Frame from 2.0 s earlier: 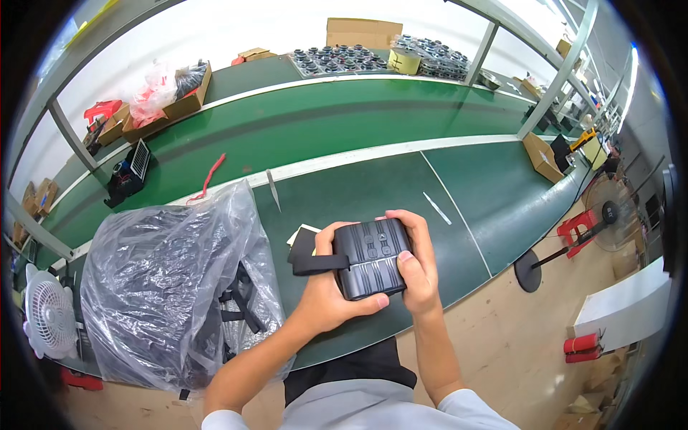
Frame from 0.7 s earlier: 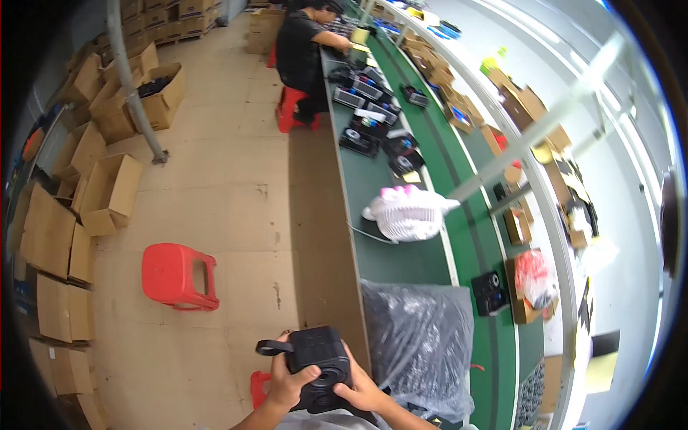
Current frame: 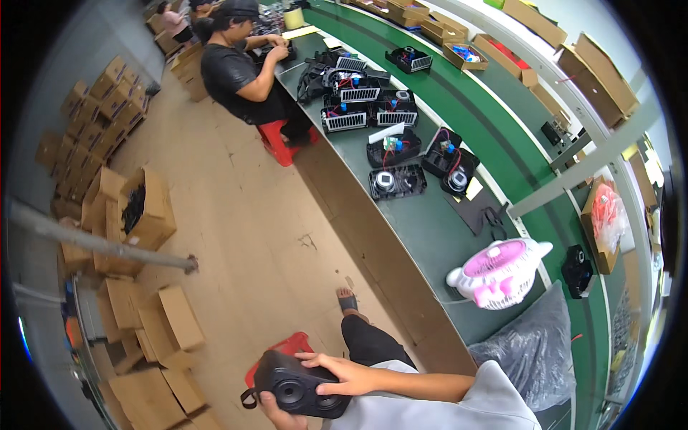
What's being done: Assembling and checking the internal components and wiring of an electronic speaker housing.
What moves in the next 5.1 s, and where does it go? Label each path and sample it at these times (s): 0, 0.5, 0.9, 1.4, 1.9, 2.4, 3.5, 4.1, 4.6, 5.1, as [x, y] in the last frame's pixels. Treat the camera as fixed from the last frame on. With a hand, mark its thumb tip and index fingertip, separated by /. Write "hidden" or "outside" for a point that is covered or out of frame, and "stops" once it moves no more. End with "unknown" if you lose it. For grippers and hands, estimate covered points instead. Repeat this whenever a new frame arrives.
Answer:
assembled black speaker with strap: [301, 387] [229, 217] [253, 144] [273, 121] [271, 108] [273, 107] [212, 122] [225, 135] [306, 82] [231, 153]
left hand: [262, 392]/[272, 366] [190, 211]/[215, 210] [238, 132]/[245, 145] [263, 117]/[268, 128] [264, 99]/[265, 111] [268, 96]/[270, 108] [206, 115]/[205, 118] [219, 117]/[234, 121] [250, 148]/[261, 153] [227, 158]/[234, 154]
right hand: [321, 387]/[305, 360] [246, 227]/[246, 206] [258, 151]/[270, 141] [281, 121]/[289, 121] [278, 112]/[286, 112] [280, 115]/[289, 116] [232, 120]/[236, 120] [227, 125]/[228, 134] [317, 72]/[306, 79] [228, 144]/[239, 145]

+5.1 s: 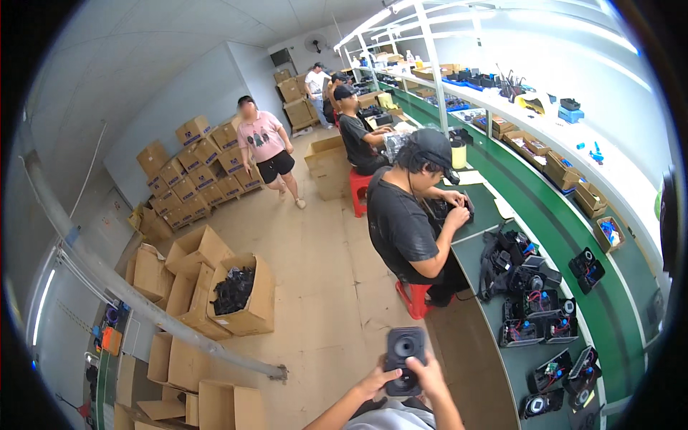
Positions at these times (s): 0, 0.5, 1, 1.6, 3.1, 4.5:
assembled black speaker with strap: [405, 361] [385, 375] outside hidden hidden hidden
left hand: [403, 371]/[402, 354] [385, 396]/[381, 362] outside unknown
right hand: [410, 359]/[415, 352] [385, 395]/[406, 355] outside unknown

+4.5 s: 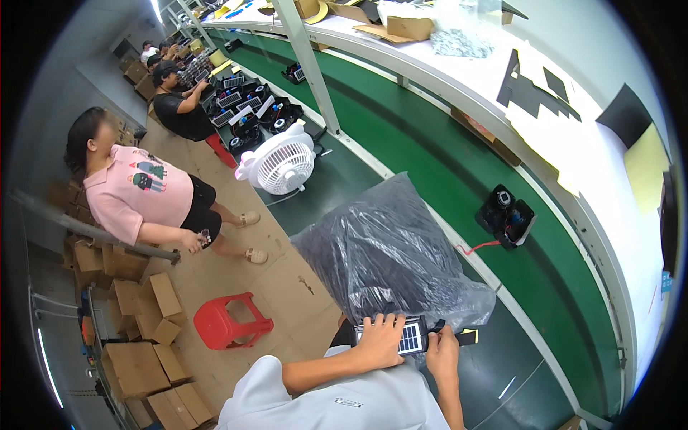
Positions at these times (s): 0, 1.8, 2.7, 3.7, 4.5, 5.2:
assembled black speaker with strap: [396, 336] [450, 383] [456, 374] [459, 373] [473, 391] [462, 394]
left hand: [399, 356]/[401, 317] [433, 393]/[462, 366] [467, 341]/[459, 337] [472, 346]/[469, 341] [499, 378]/[497, 374] [469, 387]/[461, 384]
right hand: [436, 332]/[439, 336] [461, 383]/[477, 370] [479, 378]/[475, 377] [482, 373]/[479, 376] [477, 393]/[479, 388] [488, 383]/[484, 385]

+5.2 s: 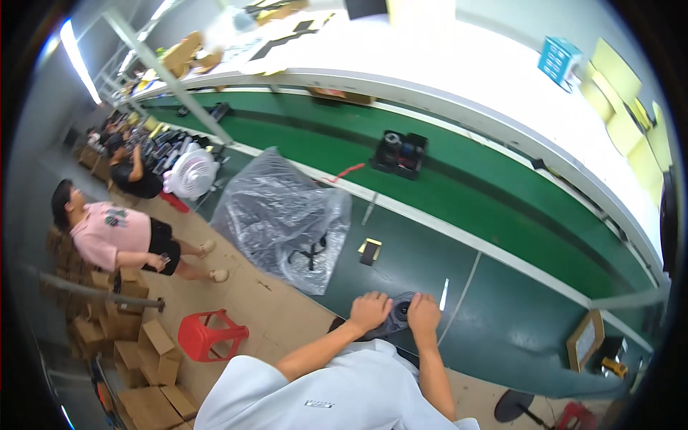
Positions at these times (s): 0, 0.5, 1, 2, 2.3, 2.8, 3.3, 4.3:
assembled black speaker with strap: [394, 313] [394, 323] [398, 319] [505, 217] [516, 215] [535, 225] stops
two-part black speaker housing with wiring: [400, 154] [400, 154] [400, 154] [400, 154] [400, 154] [427, 170] [447, 166] [413, 297]
left hand: [395, 300]/[386, 301] [394, 304]/[387, 303] [393, 305]/[386, 304] [340, 290]/[344, 295] [340, 296]/[345, 301] [345, 296]/[347, 308] [346, 287]/[350, 300] [338, 274]/[332, 274]
right hand: [421, 293]/[423, 299] [405, 306]/[411, 289] [408, 303]/[416, 291] [515, 215]/[506, 219] [520, 213]/[525, 229] [434, 163]/[430, 158] [437, 161]/[437, 160] [410, 287]/[420, 289]

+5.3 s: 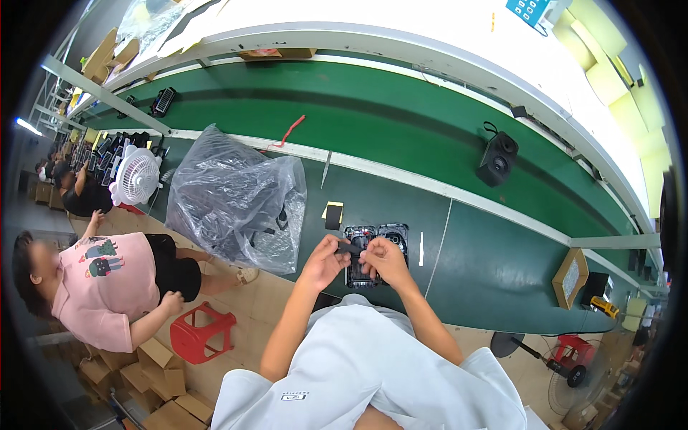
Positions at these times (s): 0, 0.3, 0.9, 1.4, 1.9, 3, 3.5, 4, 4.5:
black fabric strap: [348, 248] [344, 224] [340, 226] [345, 226] [345, 224] [334, 219] [331, 232] stops
left hand: [335, 242]/[338, 242] [338, 212]/[338, 210] [328, 220]/[326, 215] [339, 232]/[346, 226] [340, 230]/[339, 230] [332, 226]/[322, 211] [349, 266]/[342, 257] [355, 265]/[348, 260] [357, 265]/[354, 262]
right hand: [361, 256]/[366, 255] [358, 235]/[364, 232] [352, 235]/[358, 233] [350, 236]/[356, 231] [348, 236]/[353, 230] [450, 245]/[446, 248] [406, 251]/[410, 255] [406, 241]/[403, 248] [408, 231]/[394, 238]

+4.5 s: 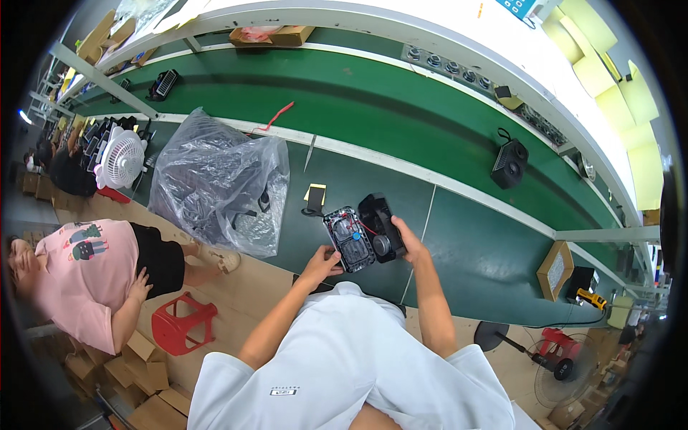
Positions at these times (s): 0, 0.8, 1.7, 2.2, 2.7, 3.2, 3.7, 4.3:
two-part black speaker housing with wiring: [363, 233] [365, 242] [368, 248] [370, 247] [371, 241] [365, 241] stops
left hand: [340, 250]/[337, 248] [348, 235]/[355, 234] [351, 237]/[366, 226] [355, 238]/[360, 235] [354, 225]/[361, 220] [359, 253]/[344, 241] stops
right hand: [393, 216]/[378, 224] [395, 234]/[379, 236] [402, 246]/[383, 244] [401, 242]/[384, 241] [391, 231]/[403, 228] [368, 247]/[394, 229] [359, 250]/[388, 228] [359, 250]/[385, 228]

